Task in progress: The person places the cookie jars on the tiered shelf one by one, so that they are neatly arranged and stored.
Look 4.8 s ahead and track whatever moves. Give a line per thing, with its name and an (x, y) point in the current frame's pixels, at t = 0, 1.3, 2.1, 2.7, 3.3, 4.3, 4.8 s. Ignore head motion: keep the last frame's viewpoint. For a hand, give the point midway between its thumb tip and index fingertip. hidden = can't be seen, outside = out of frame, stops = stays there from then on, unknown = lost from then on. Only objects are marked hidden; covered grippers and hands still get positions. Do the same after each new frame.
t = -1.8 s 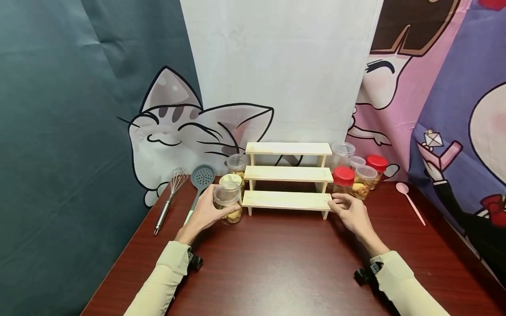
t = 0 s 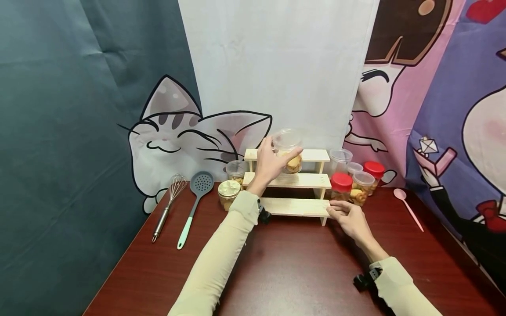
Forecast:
large clear cookie jar: (289, 152) (316, 139) stops
left hand: (292, 141) (315, 139) (308, 149) (265, 159) (231, 179) (230, 191) (229, 187)

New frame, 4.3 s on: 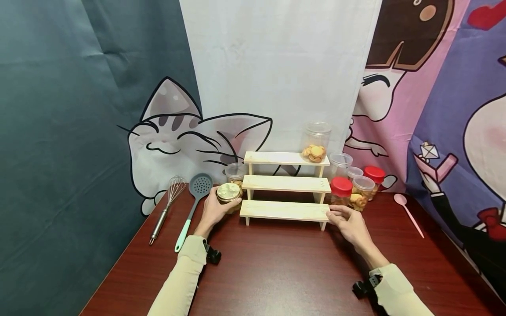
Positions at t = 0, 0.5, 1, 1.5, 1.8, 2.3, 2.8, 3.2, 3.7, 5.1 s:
gold-lidded glass cookie jar: (229, 197) (228, 195) (225, 185) (232, 168) (249, 160) (269, 149) (285, 144) stops
left hand: (229, 193) (228, 189) (226, 178) (235, 161) (251, 153) (272, 142) (288, 136) (291, 138) (291, 138) (228, 156)

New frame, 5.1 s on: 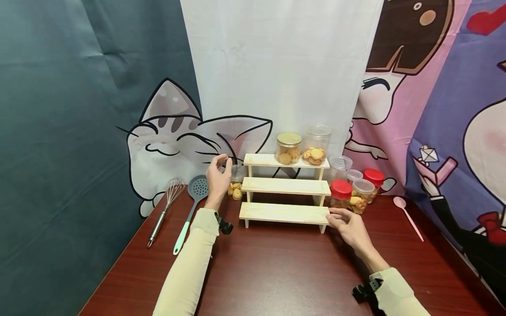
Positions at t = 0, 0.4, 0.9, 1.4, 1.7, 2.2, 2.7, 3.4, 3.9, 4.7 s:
translucent plastic cookie tub: (236, 183) (236, 183) (235, 183) (236, 182) (234, 181) (232, 174) (229, 152) (253, 143) (260, 144) (260, 144)
left hand: (228, 157) (228, 172) (233, 174) (233, 174) (231, 172) (227, 163) (224, 141) (249, 128) (257, 130) (256, 131)

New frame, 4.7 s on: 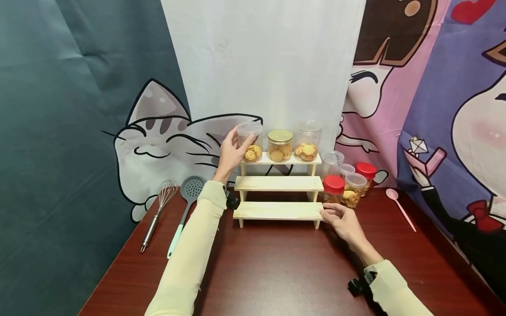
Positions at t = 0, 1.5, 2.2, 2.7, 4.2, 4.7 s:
red-lidded cookie jar: (332, 191) (332, 191) (332, 194) (333, 191) (279, 168) (267, 166)
left hand: (246, 130) (230, 184) (237, 202) stops
right hand: (322, 209) (333, 196) (333, 181) (334, 178) (279, 152) (264, 152)

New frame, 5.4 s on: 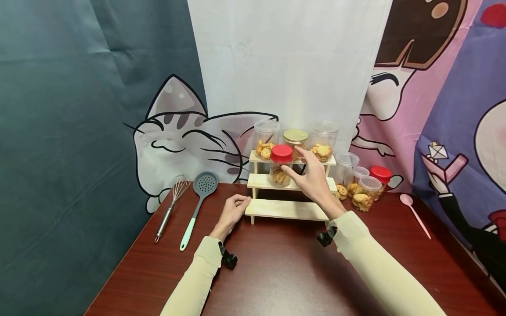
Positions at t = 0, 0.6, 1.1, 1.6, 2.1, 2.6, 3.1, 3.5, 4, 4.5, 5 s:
small clear-lidded cookie jar: (366, 193) (366, 193) (366, 193) (366, 193) (366, 193) (366, 194) (365, 190) (362, 176) (325, 165) (302, 167) (299, 167)
right hand: (289, 158) (347, 169) (374, 180) (376, 186) (375, 187) (374, 188) (374, 182) (370, 169) (332, 157) (306, 158) (302, 158)

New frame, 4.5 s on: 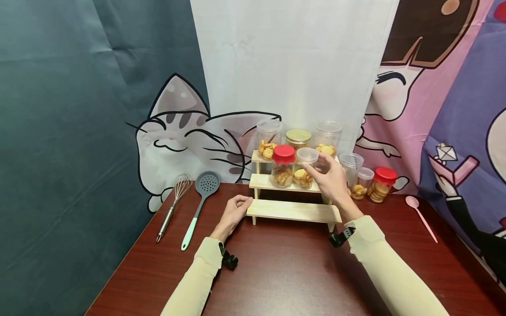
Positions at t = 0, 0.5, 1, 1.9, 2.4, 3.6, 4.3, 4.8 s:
right hand: (309, 158) (305, 159) (307, 160) (376, 156) (397, 163) (390, 175) (394, 177) (389, 168)

